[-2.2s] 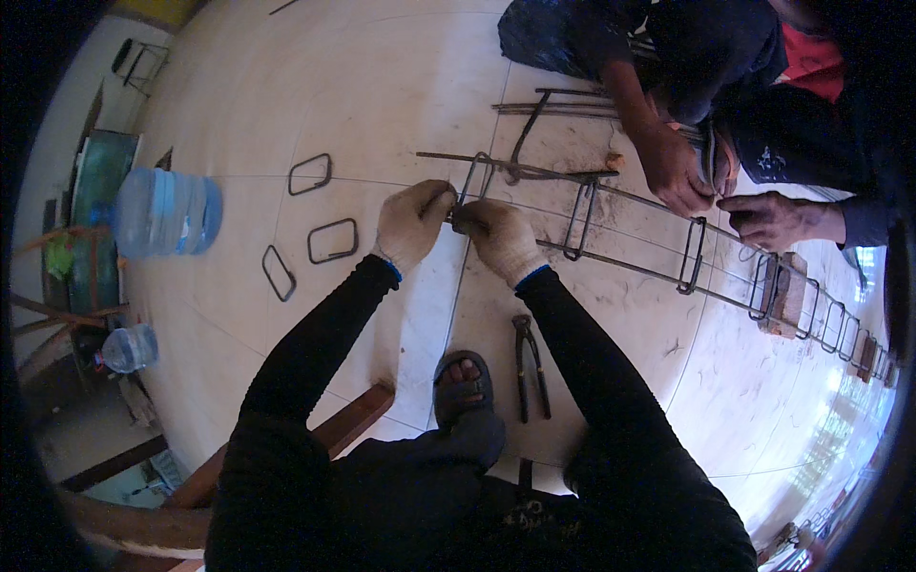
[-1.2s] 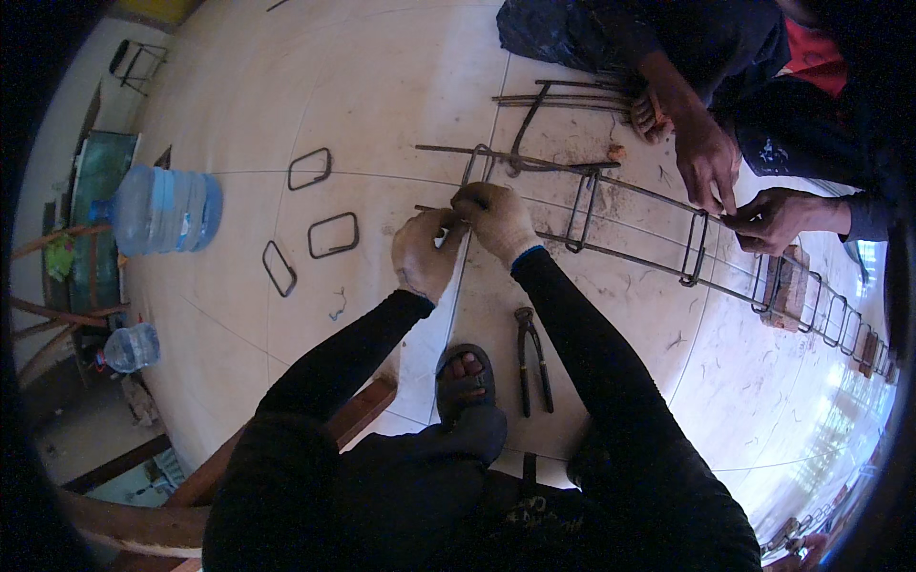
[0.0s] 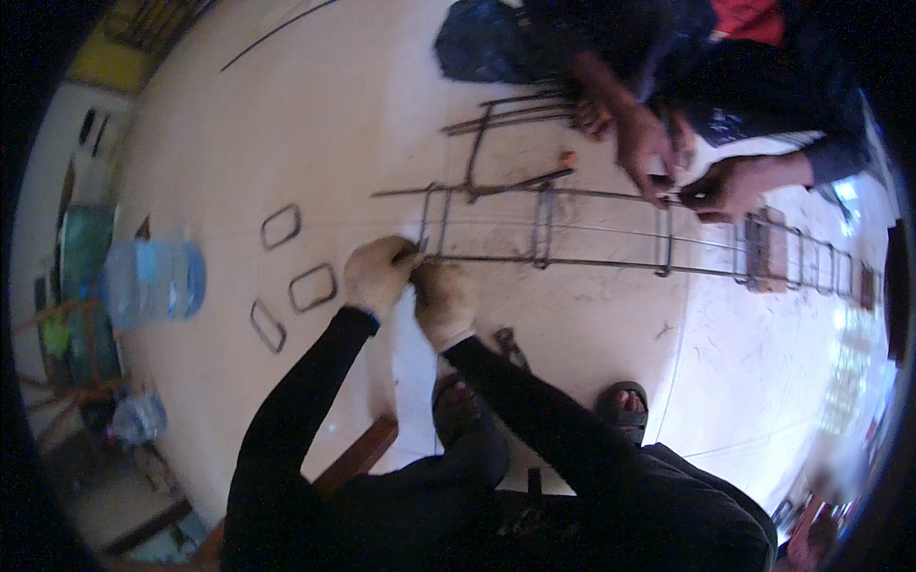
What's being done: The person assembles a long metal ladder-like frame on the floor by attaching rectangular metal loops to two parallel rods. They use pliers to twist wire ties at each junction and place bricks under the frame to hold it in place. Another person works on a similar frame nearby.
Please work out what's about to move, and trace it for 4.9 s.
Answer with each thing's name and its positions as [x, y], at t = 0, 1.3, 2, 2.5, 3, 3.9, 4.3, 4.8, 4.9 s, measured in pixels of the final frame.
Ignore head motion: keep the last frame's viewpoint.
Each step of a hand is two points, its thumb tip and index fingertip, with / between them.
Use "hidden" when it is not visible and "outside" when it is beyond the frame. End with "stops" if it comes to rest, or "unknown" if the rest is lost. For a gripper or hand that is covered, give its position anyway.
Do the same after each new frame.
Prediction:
black tie-wire pliers: [517, 359] [517, 359] [517, 359] [517, 359] [517, 359] [509, 367] [522, 355] [439, 331] [433, 329]
left hand: [416, 254]/[406, 252] [422, 303]/[419, 295] [384, 262]/[387, 264] [415, 273]/[406, 263] [408, 271]/[405, 256] [416, 269]/[398, 262] [409, 274]/[404, 265] [403, 280]/[399, 268] [402, 280]/[400, 267]
right hand: [420, 285]/[411, 276] [401, 268]/[396, 266] [409, 279]/[411, 277] [465, 327]/[457, 311] [550, 337]/[552, 315] [509, 396]/[516, 339] [512, 362]/[508, 327] [436, 335]/[419, 317] [429, 333]/[413, 315]

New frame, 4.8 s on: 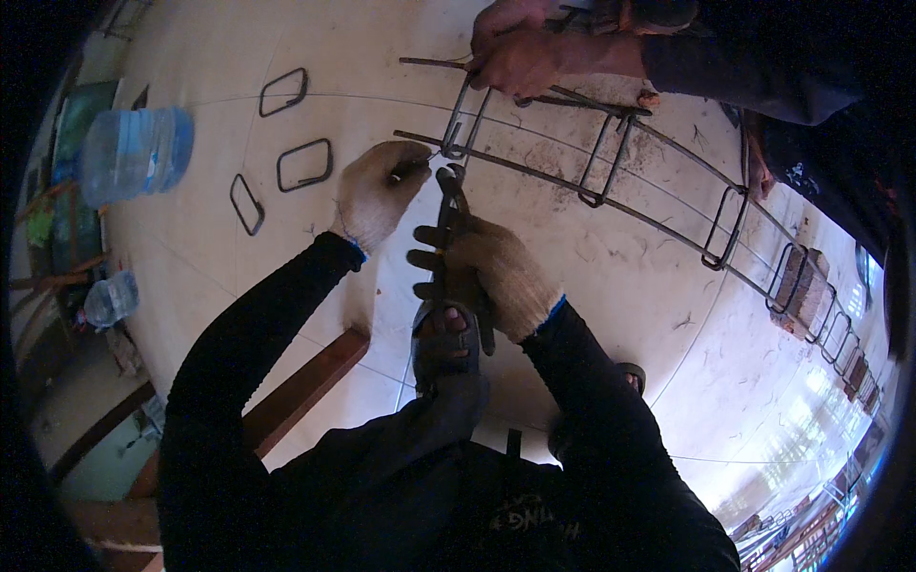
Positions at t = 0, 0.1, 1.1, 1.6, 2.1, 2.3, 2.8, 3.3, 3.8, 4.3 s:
black tie-wire pliers: [457, 249] [450, 244] [430, 239] [428, 240] [426, 241] [430, 238] [436, 230] [444, 228] [432, 232] [440, 234]
thin tie wire: [432, 157] [430, 158] [432, 158] [407, 154] hidden hidden hidden hidden hidden hidden
left hand: [420, 171]/[420, 155] [419, 170]/[421, 155] [414, 169]/[424, 156] [414, 162]/[440, 197] [466, 185]/[450, 207] [468, 186]/[458, 211] [460, 174]/[459, 200] [473, 185]/[465, 210] [462, 191]/[474, 210] [480, 187]/[464, 213]
right hand: [448, 250]/[430, 220] [440, 245]/[423, 216] [414, 208]/[405, 214] [427, 195]/[409, 207] [383, 270]/[396, 273] [401, 273]/[398, 274] [430, 224]/[406, 238] [408, 281]/[396, 274] [416, 239]/[411, 265] [407, 279]/[401, 277]

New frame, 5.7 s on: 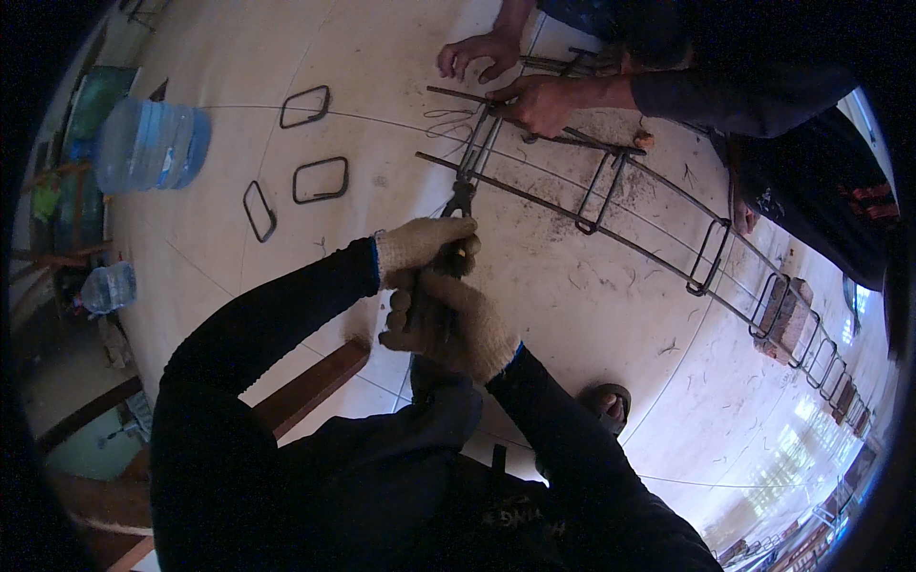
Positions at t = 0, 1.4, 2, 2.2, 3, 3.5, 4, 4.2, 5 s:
black tie-wire pliers: [449, 257] [572, 300] [544, 329] stops
thin tie wire: hidden hidden [453, 230] [456, 232] [484, 212] [484, 215] [484, 229] [498, 251] [517, 267]
left hand: [473, 223]/[473, 250] [463, 269]/[449, 258] [451, 230]/[443, 225] [455, 236]/[445, 231] [474, 215]/[460, 206] [473, 220]/[464, 212] [474, 241]/[461, 232] [493, 253]/[487, 254] [504, 275]/[505, 270]
right hand: [429, 273]/[401, 281] [552, 338]/[553, 326] [562, 353]/[566, 337] [575, 323]/[580, 311] [580, 319]/[581, 306] [579, 321]/[579, 306] [580, 317]/[581, 306] [548, 292]/[551, 283] [523, 270]/[526, 250]

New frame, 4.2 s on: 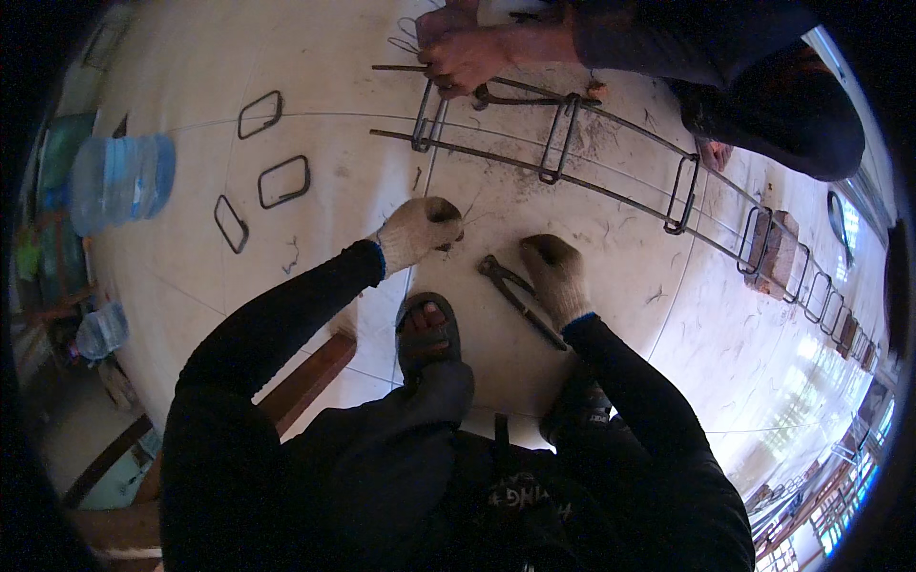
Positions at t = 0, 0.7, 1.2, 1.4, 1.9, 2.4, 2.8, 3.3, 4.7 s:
thin tie wire: [465, 222] [484, 233] [485, 234] [496, 230] [506, 224] [502, 220] [514, 213] [540, 217] [537, 196]
left hand: [459, 224]/[456, 226] [472, 243]/[474, 239] [477, 237]/[486, 248] [485, 237]/[492, 249] [498, 240]/[499, 242] [503, 243]/[494, 238] [508, 220]/[503, 220] [508, 202]/[522, 197] [525, 163]/[533, 158]
right hand: [523, 255]/[525, 246] [491, 235]/[491, 215] [497, 225]/[493, 213] [504, 223]/[500, 210] [513, 212]/[511, 196] [506, 210]/[494, 192] [519, 194]/[514, 175] [549, 186]/[538, 167] [559, 227]/[521, 217]

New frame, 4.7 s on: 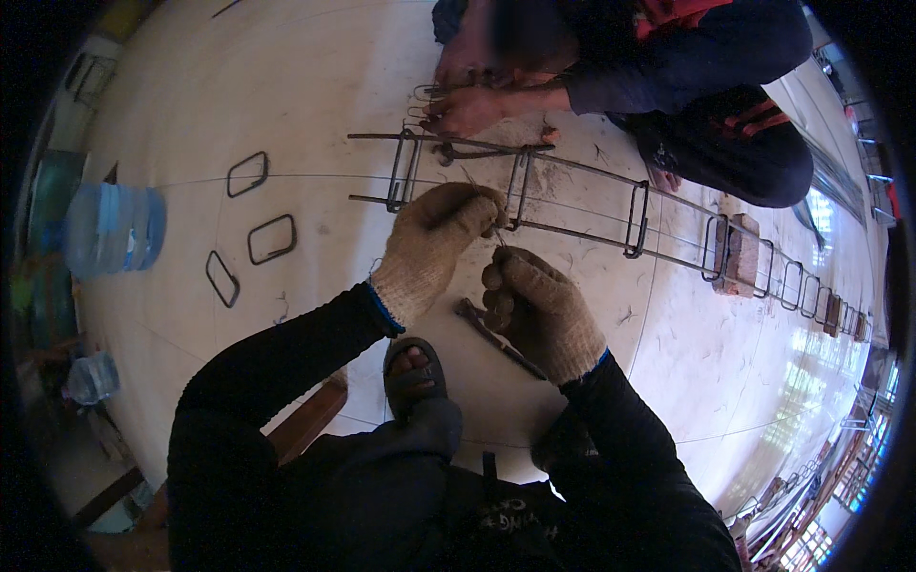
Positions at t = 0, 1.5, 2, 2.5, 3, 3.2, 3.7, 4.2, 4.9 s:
rectangular metal loop: [272, 239] [272, 239] [272, 239] [272, 239] [272, 239] [272, 239] [285, 248] [325, 259] [503, 328]
thin tie wire: [499, 237] [445, 209] [449, 228] [446, 239] [426, 280] hidden hidden hidden hidden
left hand: [486, 210]/[494, 204] [425, 198]/[426, 194] [434, 215]/[438, 211] [431, 213]/[438, 221] [345, 261]/[332, 253] [292, 258]/[279, 249] [302, 250]/[292, 247] [338, 265]/[331, 257] [493, 324]/[492, 313]
right hand: [520, 261]/[487, 257] [463, 231]/[456, 225] [458, 237]/[452, 239] [451, 257]/[460, 244] [430, 295]/[440, 297] [414, 282]/[422, 262] [451, 291]/[452, 277] [473, 327]/[467, 313] [675, 437]/[681, 421]

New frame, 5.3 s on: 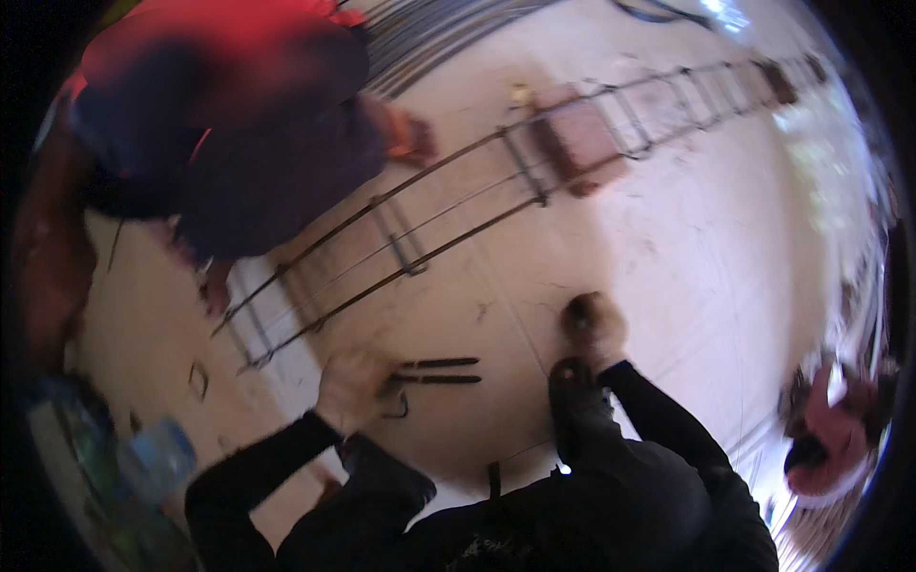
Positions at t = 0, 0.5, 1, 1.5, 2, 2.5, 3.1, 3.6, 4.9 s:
left hand: [397, 392]/[398, 364] [397, 263]/[384, 252] [449, 300]/[406, 302] [467, 337]/[427, 329] [454, 381]/[422, 368] [454, 385]/[422, 372] [451, 313]/[427, 325] [419, 258]/[411, 278] [419, 255]/[410, 279]
right hand: [575, 314]/[579, 302] [586, 200]/[621, 175] [592, 178]/[609, 171] [579, 180]/[604, 165] [574, 184]/[612, 167] [576, 187]/[607, 169] [575, 189]/[612, 171] [575, 189]/[617, 172] [579, 186]/[592, 172]

